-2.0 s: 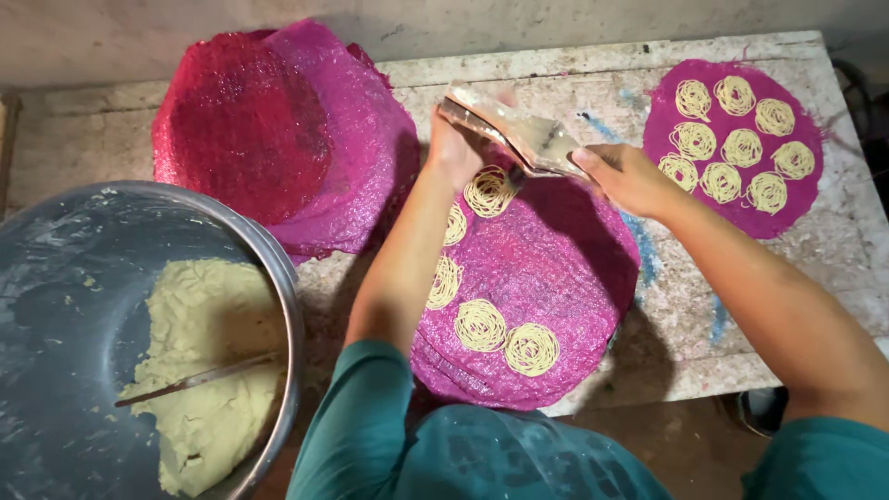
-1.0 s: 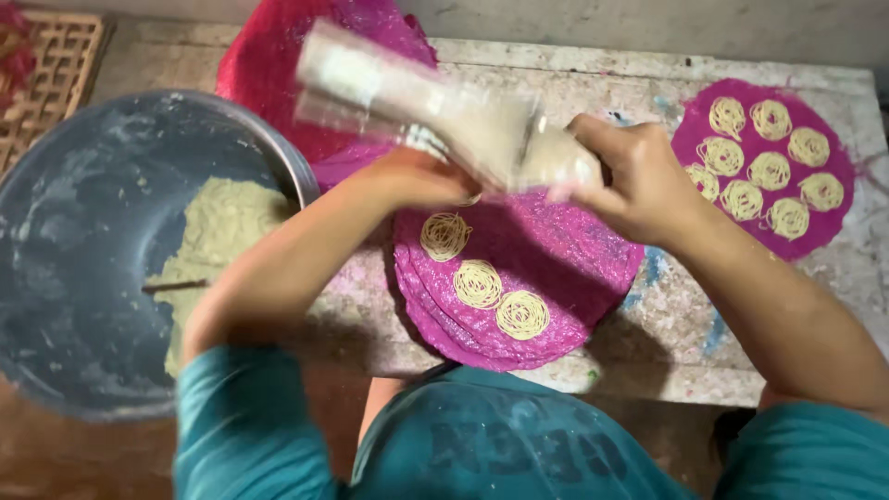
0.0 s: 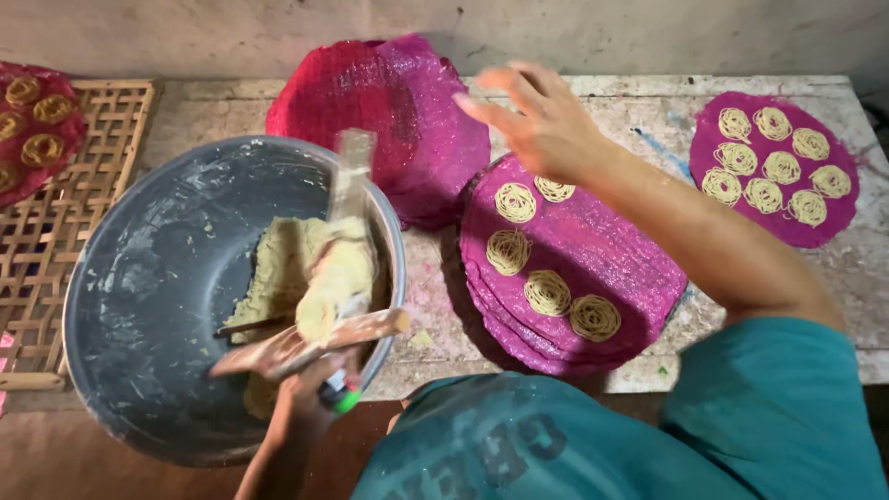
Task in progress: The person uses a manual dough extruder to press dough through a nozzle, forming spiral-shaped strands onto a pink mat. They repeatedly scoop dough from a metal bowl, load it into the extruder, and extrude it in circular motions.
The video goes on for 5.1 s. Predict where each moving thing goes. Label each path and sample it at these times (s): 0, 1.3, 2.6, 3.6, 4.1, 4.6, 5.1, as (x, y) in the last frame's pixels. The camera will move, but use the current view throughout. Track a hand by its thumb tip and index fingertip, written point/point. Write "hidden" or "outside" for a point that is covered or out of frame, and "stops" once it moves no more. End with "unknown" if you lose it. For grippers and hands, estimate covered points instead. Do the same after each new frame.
manual dough extruder: (331, 308) (250, 320) (116, 407) (239, 371) (215, 377) (99, 379) (74, 333)
wooden-handled dough spatula: (253, 326) (253, 326) hidden hidden (271, 361) (295, 353) (312, 331)
left hand: (342, 369)/(350, 357) (281, 369)/(295, 356) (140, 411)/(100, 397) (268, 380)/(249, 347) (234, 389)/(194, 354) (150, 375)/(65, 373) (131, 355)/(52, 340)
right hand: (509, 126)/(467, 107) (561, 141)/(540, 135) (297, 381)/(292, 370) (277, 393)/(260, 389) (263, 389)/(244, 380) (273, 388)/(239, 368) (301, 373)/(260, 359)

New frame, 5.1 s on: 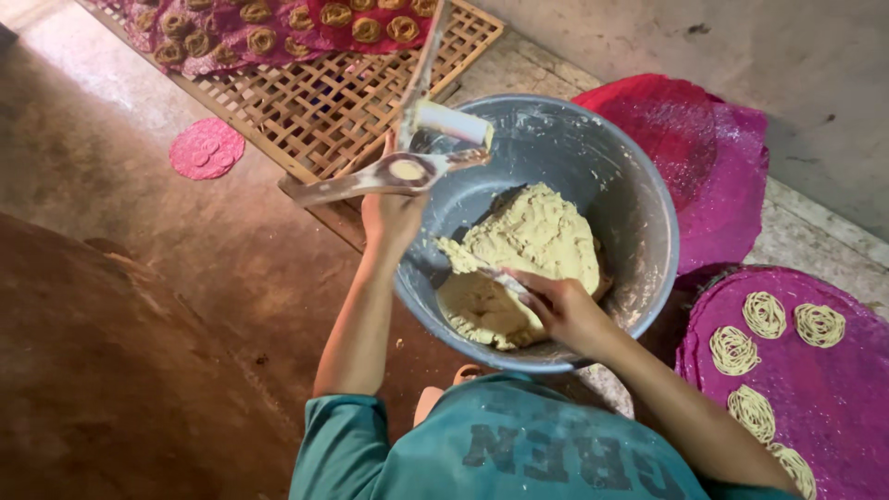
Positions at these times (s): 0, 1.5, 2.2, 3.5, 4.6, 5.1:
manual dough extruder: (413, 156) outside outside (757, 358) (781, 378) (800, 367)
wooden-handled dough spatula: (500, 278) (462, 238) stops
round tray stacked with pink mats: (795, 382) (795, 382) (716, 364) (751, 347) stops
left hand: (428, 196)/(397, 150) (696, 389)/(663, 326) (664, 261)/(666, 243) (675, 252)/(696, 263) (696, 326)/(698, 335) (709, 338)/(712, 304)
right hand: (524, 297)/(506, 264) outside/(872, 489) outside (811, 400)/(783, 453) (856, 434)/(808, 457) (867, 422)/(806, 441)

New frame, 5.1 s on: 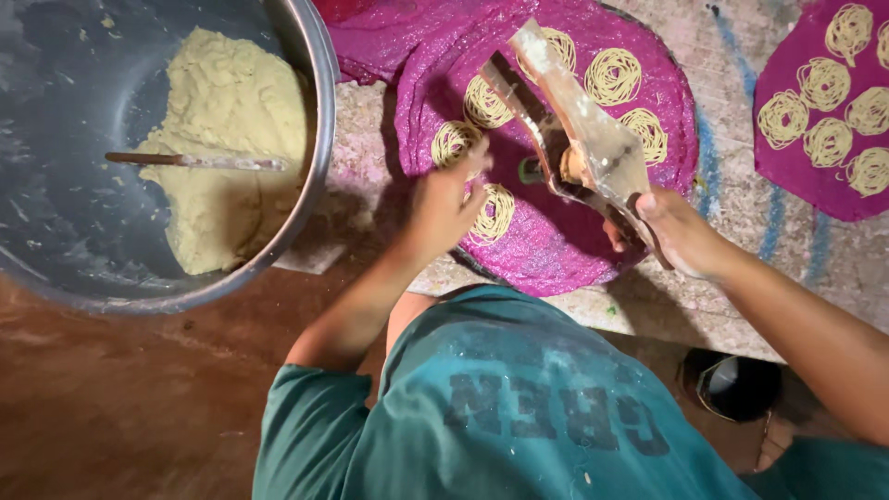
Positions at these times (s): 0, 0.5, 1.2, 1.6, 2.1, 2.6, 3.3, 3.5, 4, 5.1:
manual dough extruder: (589, 156) (554, 125) (564, 120) (548, 108) (586, 107) (612, 90) (612, 92) (612, 91) (622, 80) (644, 66)
left hand: (484, 175)/(480, 126) (421, 8)/(456, 37) (437, 21)/(468, 44) (415, 2)/(452, 28) (478, 26)/(538, 42) (513, 95)/(515, 95) outside/(533, 14) outside/(530, 25) outside/(539, 13) (564, 53)/(572, 80)
right hand: (648, 199)/(610, 230) (607, 144)/(604, 191) (619, 135)/(629, 192) (600, 131)/(600, 179) (643, 134)/(630, 159) (652, 127)/(637, 145) (662, 113)/(655, 152) (662, 105)/(663, 153) (680, 92)/(679, 133) (684, 97)/(686, 102)

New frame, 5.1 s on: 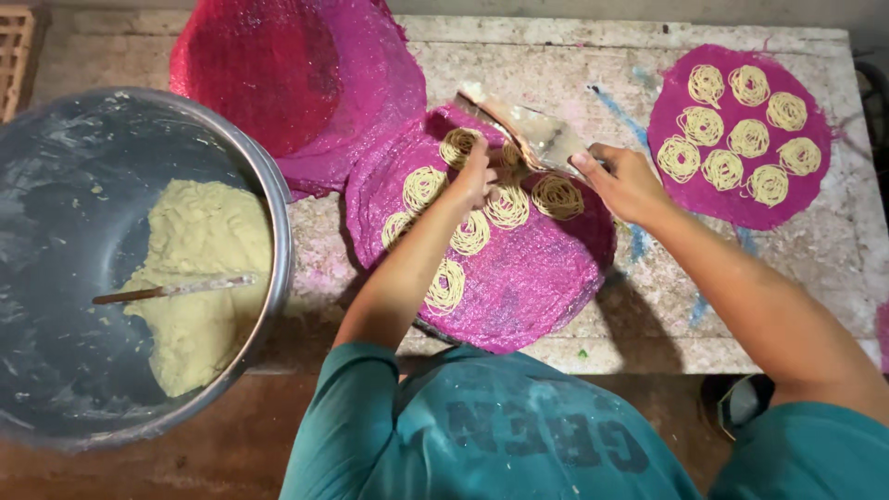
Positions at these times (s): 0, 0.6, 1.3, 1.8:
manual dough extruder: (539, 139) (421, 245) (158, 430) outside
wooden-handled dough spatula: (175, 289) (175, 289) (175, 289) (161, 301)
left hand: (482, 138)/(498, 156) (424, 280)/(430, 242) outside/(107, 479) outside
right hand: (574, 157)/(583, 159) (512, 312)/(512, 224) (264, 356)/(221, 361) (116, 354)/(118, 340)

